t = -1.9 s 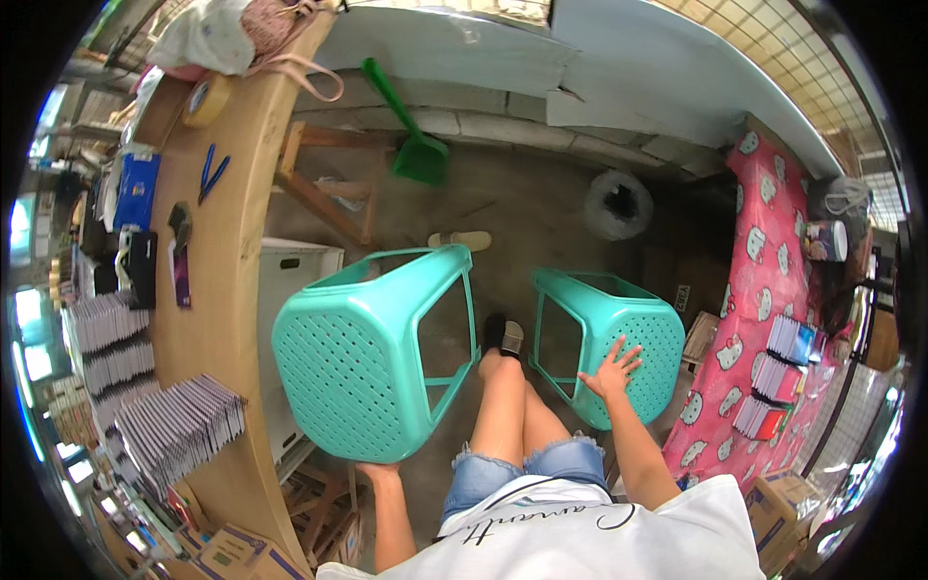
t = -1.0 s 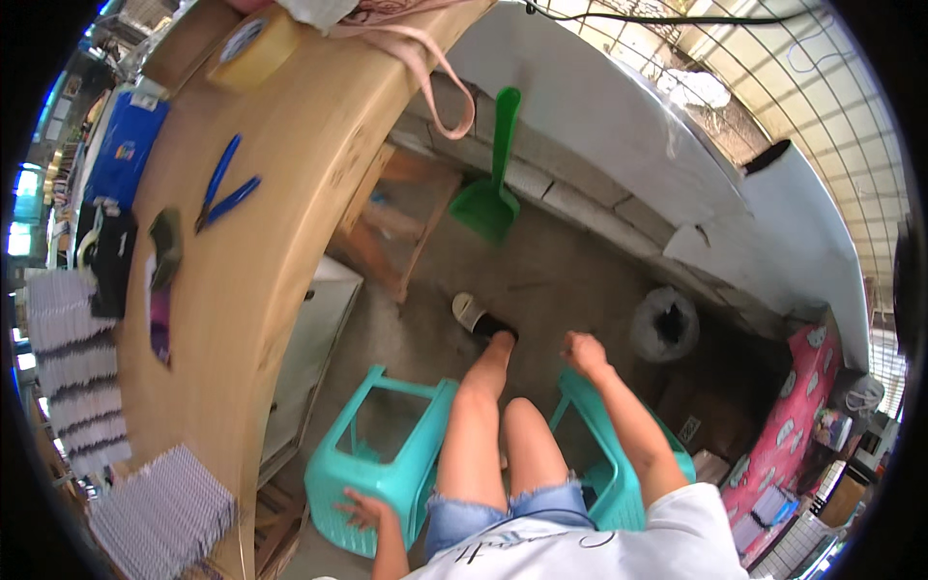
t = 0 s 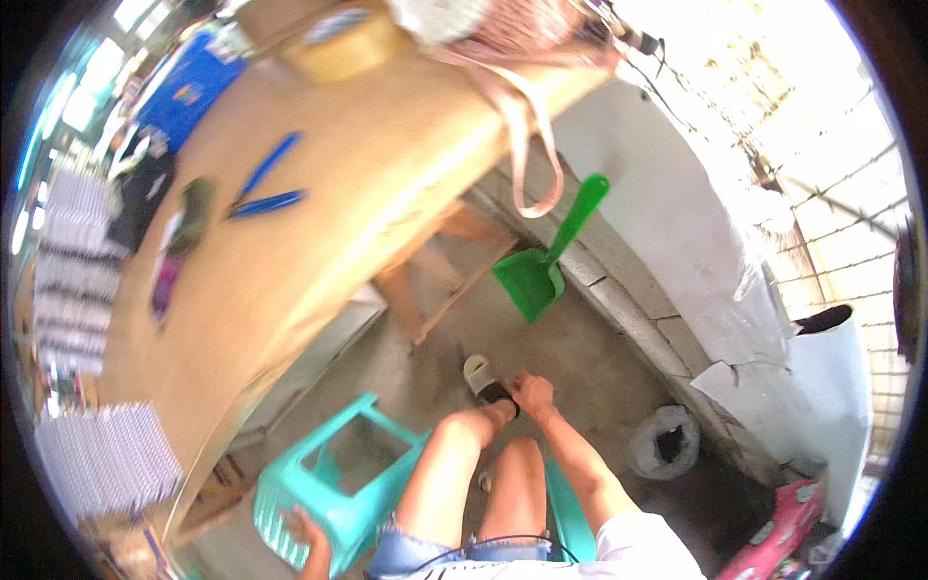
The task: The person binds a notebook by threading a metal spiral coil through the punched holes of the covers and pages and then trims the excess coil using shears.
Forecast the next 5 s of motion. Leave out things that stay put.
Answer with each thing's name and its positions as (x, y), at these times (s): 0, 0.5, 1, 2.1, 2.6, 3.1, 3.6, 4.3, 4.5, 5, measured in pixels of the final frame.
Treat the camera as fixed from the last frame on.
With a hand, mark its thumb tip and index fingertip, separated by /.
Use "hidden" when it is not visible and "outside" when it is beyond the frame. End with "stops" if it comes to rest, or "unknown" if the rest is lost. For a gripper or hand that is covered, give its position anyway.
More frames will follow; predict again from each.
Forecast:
turquoise plastic stool: (331, 486) (333, 494) (385, 495) (382, 445) stops
purple notebook: (165, 278) (165, 278) (165, 278) (165, 278) (191, 264) (158, 266) (140, 293) (144, 312) (148, 306) (152, 307)
black spiral coil: (461, 421) (342, 499) hidden hidden hidden (193, 132) (193, 132) (193, 132) (193, 132) (156, 194)
left hand: (296, 507)/(275, 512) (316, 506)/(291, 509) (357, 545)/(339, 529) (187, 275)/(165, 269) (209, 286)/(195, 271) (184, 275)/(170, 262) (178, 290)/(148, 289) (177, 313)/(168, 309) (179, 310)/(170, 308) (188, 299)/(174, 300)
right hand: (511, 384)/(517, 381) (355, 492)/(360, 476) (429, 484)/(438, 465) (317, 278)/(308, 215) (336, 172)/(336, 101) (234, 230)/(209, 169) (167, 254)/(179, 225) (220, 167)/(223, 159) (273, 110)/(276, 94) (232, 200)/(213, 194)

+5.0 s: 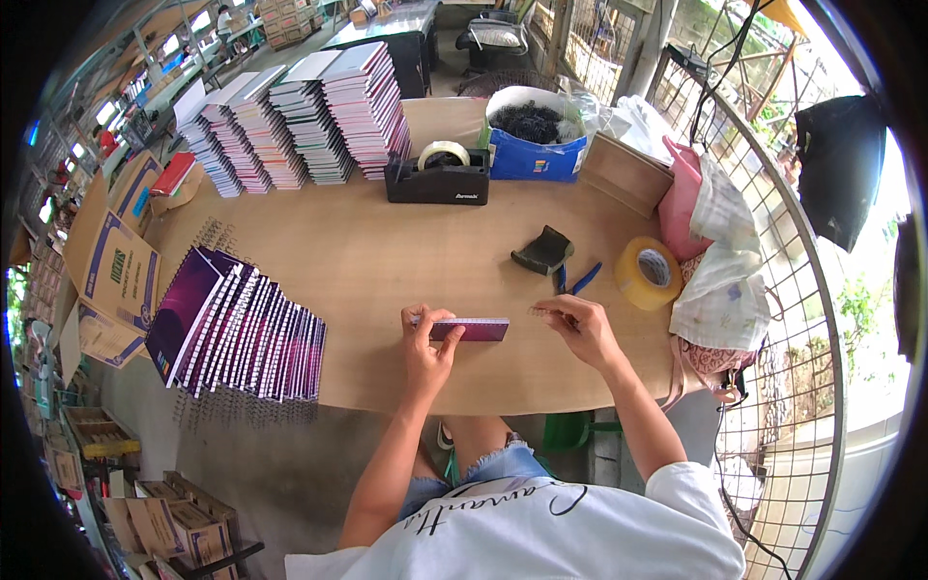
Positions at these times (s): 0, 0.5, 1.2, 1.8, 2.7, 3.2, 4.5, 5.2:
purple notebook: (464, 331) (464, 335) (465, 337) (463, 338) (459, 340) (462, 342) (466, 369) (466, 352)
black spiral coil: (558, 315) (556, 317) (554, 323) (552, 322) (549, 324) (553, 322) (559, 355) (564, 332)
left hand: (463, 327)/(449, 316) (465, 334)/(451, 323) (471, 337)/(454, 326) (471, 338)/(452, 327) (468, 344)/(449, 328) (479, 343)/(454, 331) (462, 378)/(468, 389) (484, 352)/(463, 348)
right hand: (550, 320)/(543, 305) (526, 321)/(520, 310) (523, 331)/(515, 321) (520, 334)/(515, 323) (512, 342)/(513, 327) (515, 337)/(516, 326) (535, 368)/(531, 357) (523, 346)/(522, 336)

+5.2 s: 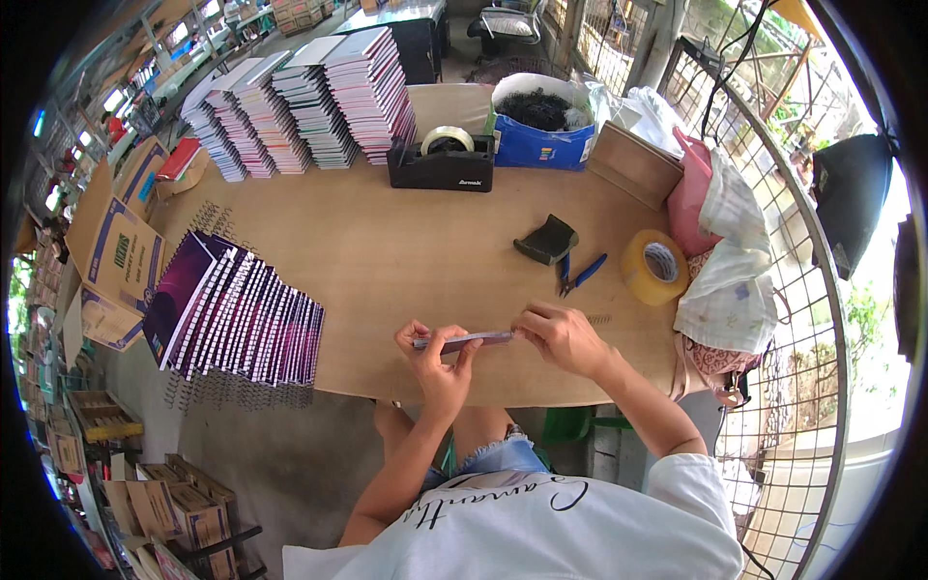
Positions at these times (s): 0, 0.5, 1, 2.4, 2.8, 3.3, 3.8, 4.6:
purple notebook: (464, 341) (463, 337) (459, 336) (469, 333) (472, 335) (476, 334) (483, 346) (496, 340)
black spiral coil: (563, 325) (562, 314) (557, 304) (550, 333) (549, 347) (535, 341) (510, 357) (510, 338)
dark green curved rubber pad: (545, 241) (545, 241) (545, 241) (521, 296) (519, 305) (499, 316) (490, 318) (478, 317)
left hand: (482, 341)/(460, 336) (480, 335)/(456, 327) (476, 335)/(454, 328) (483, 331)/(449, 318) (488, 337)/(453, 324) (492, 335)/(451, 310) (449, 326)/(442, 318) (460, 333)/(443, 314)
right hand: (522, 337)/(521, 326) (527, 328)/(521, 316) (526, 325)/(521, 317) (533, 315)/(511, 308) (526, 322)/(504, 315) (513, 325)/(494, 315) (498, 329)/(488, 318) (485, 323)/(470, 315)

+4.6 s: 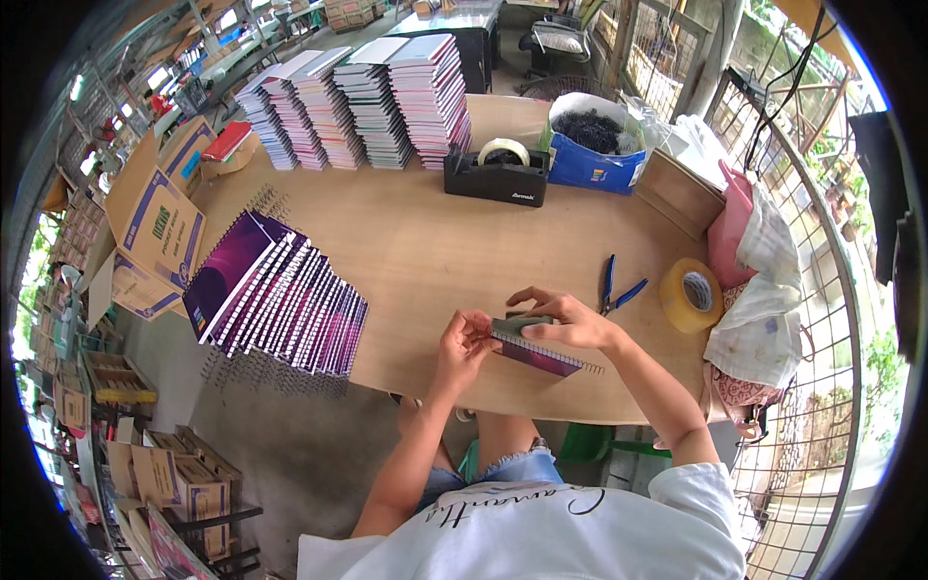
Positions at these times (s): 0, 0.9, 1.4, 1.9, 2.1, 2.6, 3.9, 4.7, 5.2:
purple notebook: (534, 352) (510, 352) (514, 360) (511, 370) (509, 365) (506, 386) (356, 209) stops
black spiral coil: (548, 351) (522, 334) (529, 345) (529, 348) (525, 344) (502, 354) (256, 231) (256, 231) hidden
dark green curved rubber pad: (522, 328) (523, 295) stops
blue-handled cutters: (616, 290) (601, 282) (546, 289) (529, 305) (523, 328) (601, 329) (601, 329) (601, 329) (511, 365)
stack of purple spiral notebooks: (277, 293) (277, 293) (277, 293) (277, 293) (277, 293) (277, 293) (303, 282) (387, 248) (379, 251)
left hand: (500, 342)/(485, 322) (478, 335)/(420, 285) (485, 337)/(423, 281) (482, 339)/(414, 290) (483, 336)/(410, 290) (483, 363)/(443, 292) (300, 298)/(314, 281) (314, 279)/(331, 269) (404, 345)/(378, 335)
right hand: (528, 333)/(513, 325) (604, 299)/(593, 264) (555, 322)/(536, 298) (544, 328)/(528, 312) (537, 348)/(539, 329) (522, 381)/(504, 313) (340, 301)/(376, 272) (520, 326)/(558, 278) (508, 372)/(521, 342)

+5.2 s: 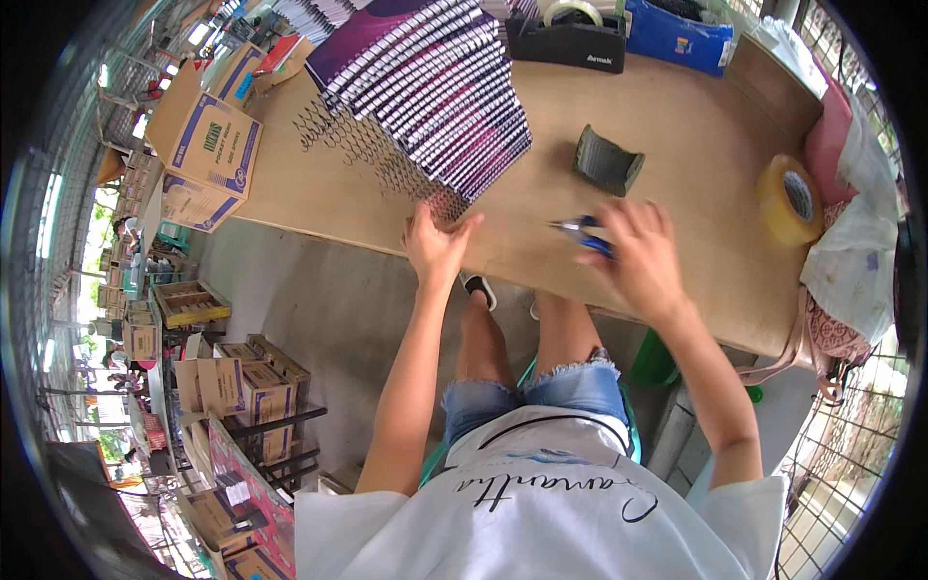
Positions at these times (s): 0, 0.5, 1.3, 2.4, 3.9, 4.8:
blue-handled cutters: (587, 235) (499, 208) (489, 208) (495, 205) (493, 203) (486, 202)
left hand: (469, 216)/(440, 206) (465, 210)/(455, 202) (465, 208)/(455, 198) (460, 210)/(453, 198) (454, 203)/(449, 191) (450, 200)/(449, 191)
right hand: (584, 248)/(602, 213) (499, 226)/(517, 196) (491, 221)/(509, 197) (497, 217)/(515, 195) (491, 212)/(514, 192) (489, 212)/(509, 194)

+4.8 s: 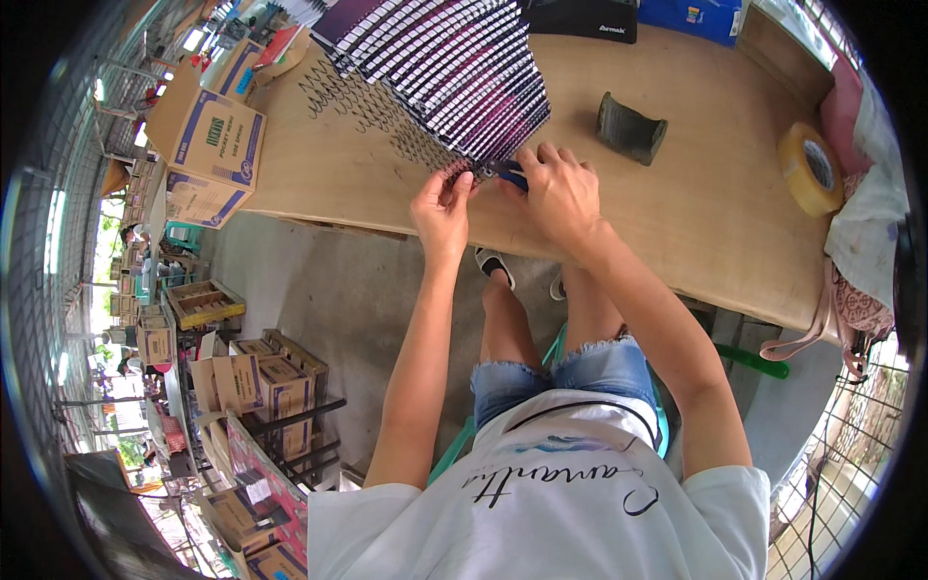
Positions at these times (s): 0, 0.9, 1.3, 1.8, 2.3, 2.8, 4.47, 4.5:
blue-handled cutters: (506, 173) (502, 173) (510, 172) (501, 168) (500, 172) (501, 169) (490, 157) (491, 156)
bunch of black coil offcuts: (455, 177) (452, 186) (432, 211) (446, 186) (446, 188) (440, 190) (419, 182) (420, 181)
left hand: (466, 174)/(465, 165) (468, 171)/(466, 169) (412, 179)/(431, 189) (462, 164)/(454, 161) (461, 163)/(455, 164) (455, 165)/(451, 166) (435, 154)/(433, 155) (434, 155)/(432, 155)
right hand: (508, 184)/(528, 165) (503, 186)/(524, 163) (504, 182)/(532, 163) (500, 184)/(526, 167) (498, 182)/(524, 158) (495, 179)/(526, 158) (483, 169)/(516, 147) (483, 167)/(515, 144)

